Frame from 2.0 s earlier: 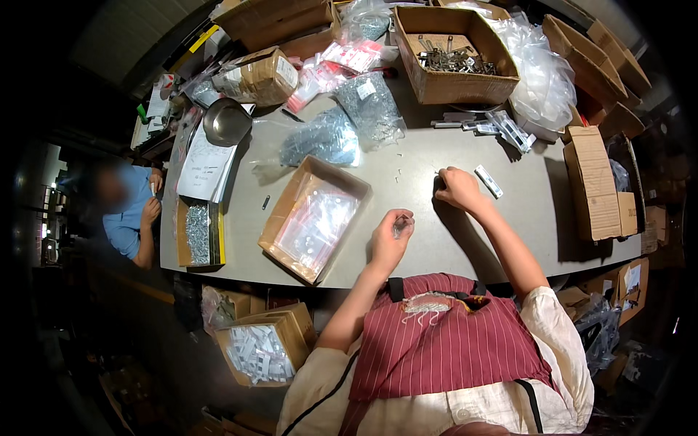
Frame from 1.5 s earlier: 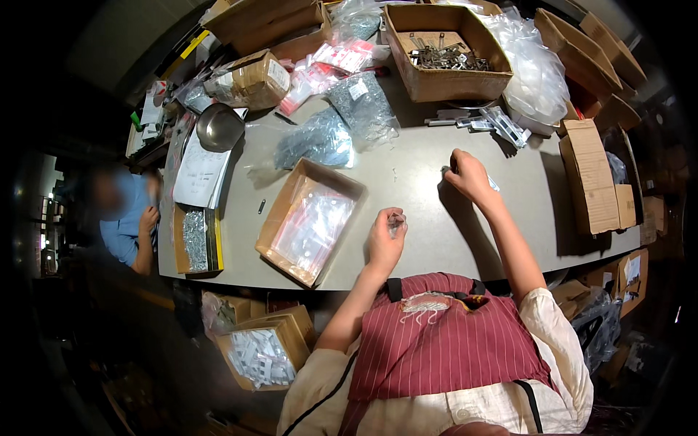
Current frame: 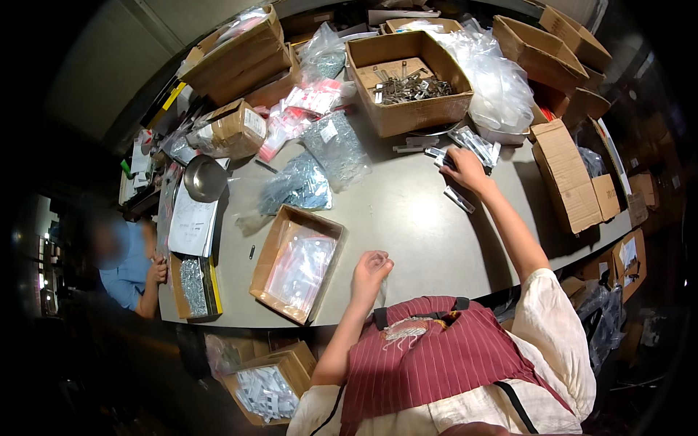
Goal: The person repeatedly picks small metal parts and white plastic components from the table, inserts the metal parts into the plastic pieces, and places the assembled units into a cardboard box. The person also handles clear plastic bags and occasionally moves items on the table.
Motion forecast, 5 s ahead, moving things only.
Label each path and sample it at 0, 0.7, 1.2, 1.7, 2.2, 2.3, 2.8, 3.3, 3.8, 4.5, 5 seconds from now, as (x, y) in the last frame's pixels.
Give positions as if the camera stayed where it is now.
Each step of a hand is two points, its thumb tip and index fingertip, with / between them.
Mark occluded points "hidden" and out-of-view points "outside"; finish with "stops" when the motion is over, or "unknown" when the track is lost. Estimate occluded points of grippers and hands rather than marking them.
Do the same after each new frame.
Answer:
small clear zip bag: (381, 278) (401, 267) (410, 265) (424, 259) (426, 262) (424, 264) (416, 276) (429, 284) (431, 285) (447, 284) (435, 288)
white plastic latch: (459, 199) (459, 199) (459, 199) (459, 199) (446, 273) (445, 271) (435, 286) (447, 296) (446, 301) (460, 270) (445, 283)
white plastic latch: (440, 156) (449, 218) (429, 239) (444, 260) (451, 270) (451, 264) (448, 292) (452, 297) (455, 299) (459, 267) (444, 283)
left hand: (390, 263)/(386, 254) (414, 257)/(404, 251) (424, 258)/(411, 254) (431, 263)/(422, 257) (431, 264)/(431, 259) (433, 263)/(431, 259) (434, 279)/(432, 275) (446, 289)/(442, 283) (440, 290)/(445, 282) (461, 303)/(463, 291) (454, 282)/(456, 279)
right hand: (443, 170)/(450, 159) (446, 214)/(451, 204) (429, 226)/(430, 224) (437, 250)/(443, 250) (441, 253)/(446, 250) (445, 253)/(447, 250) (440, 270)/(431, 265) (445, 273)/(440, 259) (443, 274)/(439, 269) (458, 242)/(450, 231) (441, 263)/(429, 253)

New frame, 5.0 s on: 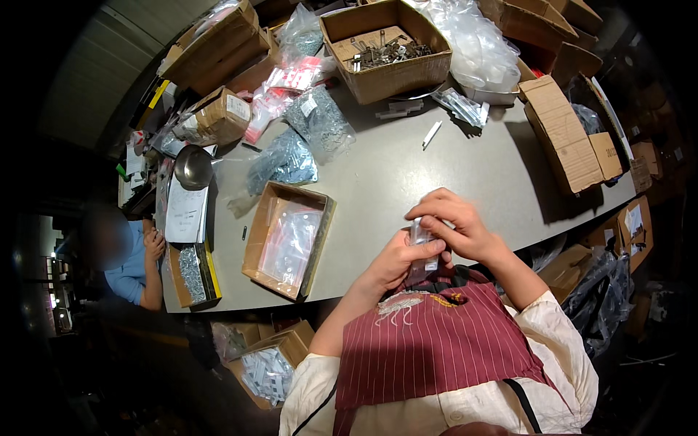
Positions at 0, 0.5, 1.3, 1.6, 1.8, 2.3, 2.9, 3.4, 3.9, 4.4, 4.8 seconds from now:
small clear zip bag: (422, 253) (408, 253) (396, 240) (360, 270) (325, 299) hidden hidden hidden hidden hidden hidden
white plastic latch: (419, 240) (404, 246) (374, 260) (313, 303) (283, 324) hidden hidden hidden hidden hidden hidden
white plastic latch: (432, 247) (417, 245) (404, 243) (358, 277) (331, 297) hidden hidden hidden hidden hidden hidden
small clear zip bag: hidden hidden hidden hidden hidden hidden hidden (301, 267) (354, 254) (363, 244) (369, 230)
left hand: (442, 246)/(445, 242) (424, 258)/(434, 235) (378, 234)/(377, 229) (349, 264)/(345, 265) (308, 296)/(305, 296) (258, 372)/(252, 371) (270, 345)/(260, 350) (287, 259)/(275, 242) (342, 241)/(342, 239) (358, 221)/(359, 220) (366, 230)/(365, 221)
right hand: (425, 225)/(413, 216) (431, 252)/(417, 237) (404, 231)/(408, 222) (366, 265)/(359, 256) (341, 291)/(333, 284) (303, 198)/(295, 176) (289, 200)/(285, 197) (300, 240)/(304, 243) (364, 254)/(366, 250) (384, 196)/(380, 190) (351, 150)/(348, 144)

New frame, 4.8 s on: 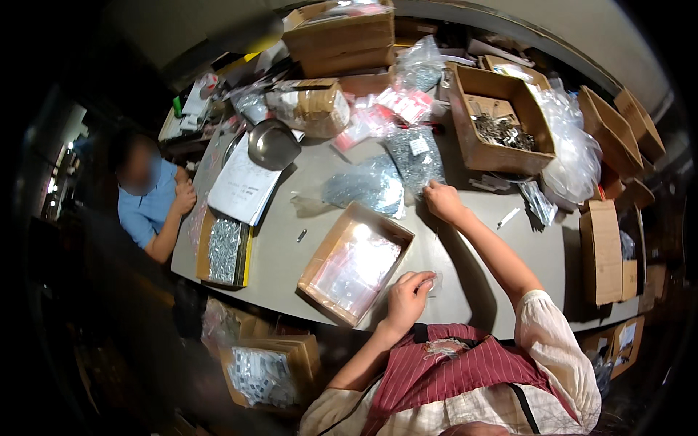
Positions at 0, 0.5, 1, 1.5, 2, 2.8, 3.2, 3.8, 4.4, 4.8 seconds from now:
small clear zip bag: (432, 283) (443, 271) (436, 272) (432, 283) (429, 283) (436, 281) (437, 284) (429, 271) (446, 295) (451, 304)
white plastic latch: hidden hidden hidden hidden hidden hidden (477, 200) (467, 221) (465, 293) (465, 308)
white plastic latch: hidden hidden hidden hidden hidden hidden hidden (473, 228) (478, 303) (473, 315)
left hand: (430, 283)/(431, 274) (450, 275)/(437, 270) (438, 278)/(434, 261) (437, 282)/(431, 275) (434, 283)/(431, 276) (443, 282)/(440, 275) (443, 284)/(440, 278) (439, 272)/(436, 260) (461, 296)/(463, 287) (465, 311)/(463, 302)
right hand: (430, 199)/(429, 193) (434, 210)/(441, 204) (454, 278)/(445, 267) (438, 234)/(445, 229) (438, 241)/(439, 238) (483, 201)/(486, 184) (476, 239)/(473, 219) (467, 230)/(469, 220) (475, 295)/(471, 273) (473, 303)/(470, 285)

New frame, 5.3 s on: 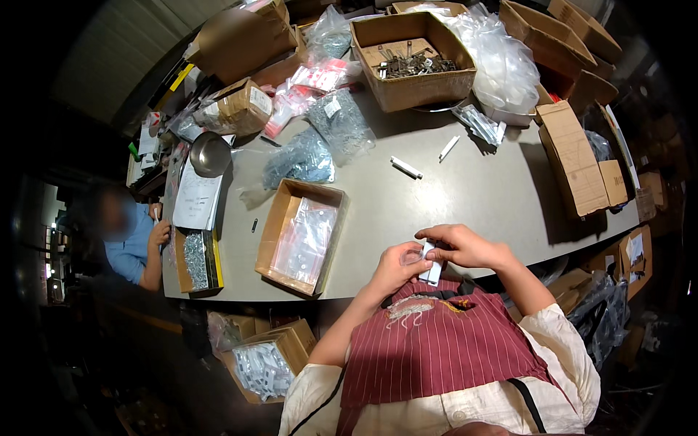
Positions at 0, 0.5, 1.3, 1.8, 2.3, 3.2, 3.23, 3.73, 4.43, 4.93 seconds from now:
small clear zip bag: (411, 258) (415, 264) (419, 263) (410, 265) (406, 268) (414, 266) (411, 266) (407, 231) (402, 247) (398, 237)
white plastic latch: (426, 263) (430, 259) (428, 231) (403, 236) (401, 246) (404, 241) (404, 240) (406, 237) (400, 237) (395, 237)
white plastic latch: (436, 268) (440, 265) (443, 233) (416, 235) (413, 246) (413, 235) (413, 234) (413, 228) (407, 234) (403, 238)
left hand: (431, 263)/(427, 255) (432, 271)/(431, 261) (435, 277)/(438, 262) (428, 255)/(428, 254) (423, 254)/(429, 251) (425, 271)/(444, 221) (423, 271)/(441, 221) (396, 220)/(397, 215) (395, 240)/(395, 237) (369, 227)/(370, 226)
right hand: (429, 255)/(419, 234) (440, 261)/(432, 231) (441, 228)/(432, 207) (421, 234)/(411, 212) (419, 241)/(407, 228) (429, 266)/(419, 250) (428, 265)/(420, 249) (425, 220)/(427, 214) (415, 249)/(415, 238) (418, 241)/(421, 234)

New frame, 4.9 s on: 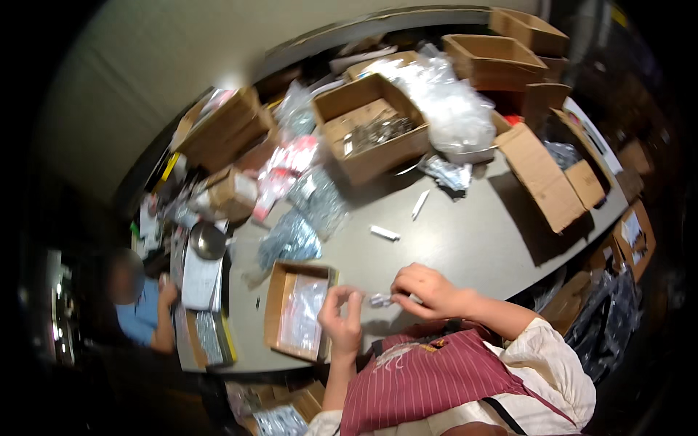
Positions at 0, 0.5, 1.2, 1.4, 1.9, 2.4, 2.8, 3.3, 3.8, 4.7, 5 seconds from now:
small clear zip bag: (381, 300) (278, 376) hidden hidden hidden hidden hidden hidden hidden hidden hidden
white plastic latch: (377, 300) (277, 377) hidden hidden hidden hidden hidden hidden hidden hidden hidden
white plastic latch: (385, 300) (278, 372) hidden hidden hidden hidden hidden hidden hidden hidden hidden
small clear zip bag: hidden hidden hidden (312, 284) (350, 306) (364, 309) (364, 324) (362, 324) (372, 313) stops
left hand: (355, 295)/(355, 293) (273, 390)/(273, 389) (299, 377)/(299, 375) (283, 353)/(281, 348) (343, 313)/(343, 310) (344, 315)/(340, 305) (347, 316)/(350, 310) (353, 310)/(350, 315) (381, 311)/(368, 309) (379, 310)/(373, 301) (378, 307)/(374, 299)
right hand: (399, 299)/(401, 293) (365, 296)/(365, 292) (320, 274)/(321, 269) (313, 276)/(313, 272) (362, 288)/(352, 289) (370, 284)/(361, 278) (347, 235)/(335, 225) (387, 267)/(366, 257) (398, 315)/(378, 304) (385, 259)/(372, 251) (396, 272)/(390, 269)

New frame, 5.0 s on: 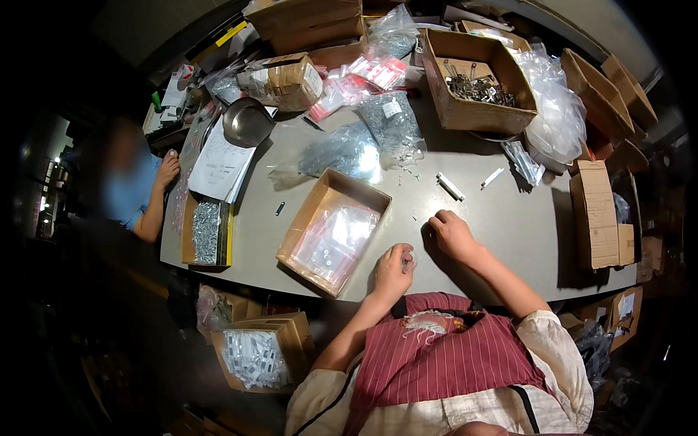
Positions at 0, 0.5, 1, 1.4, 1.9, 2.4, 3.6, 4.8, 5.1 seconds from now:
white plastic latch: (492, 178) (492, 178) (492, 178) (492, 178) (492, 178) (492, 178) (485, 227) (491, 257) hidden
white plastic latch: (449, 186) (449, 186) (449, 186) (449, 186) (443, 177) (451, 180) (471, 228) (477, 253) hidden
small clear zip bag: (408, 264) (439, 245) (444, 247) (442, 252) (443, 251) (441, 251) (461, 253) (472, 251) (437, 271)
left hand: (412, 260)/(410, 251) (444, 252)/(443, 239) (450, 255)/(450, 241) (449, 257)/(449, 244) (449, 256)/(449, 242) (451, 254)/(449, 240) (471, 262)/(468, 247) (450, 243)/(447, 242) (423, 258)/(421, 257)
right hand: (439, 232)/(434, 226) (469, 230)/(467, 225) (463, 241)/(468, 234) (464, 246)/(469, 241) (444, 188)/(439, 180) (442, 184)/(446, 171) (476, 216)/(473, 204) (472, 252)/(475, 236) (446, 269)/(450, 262)

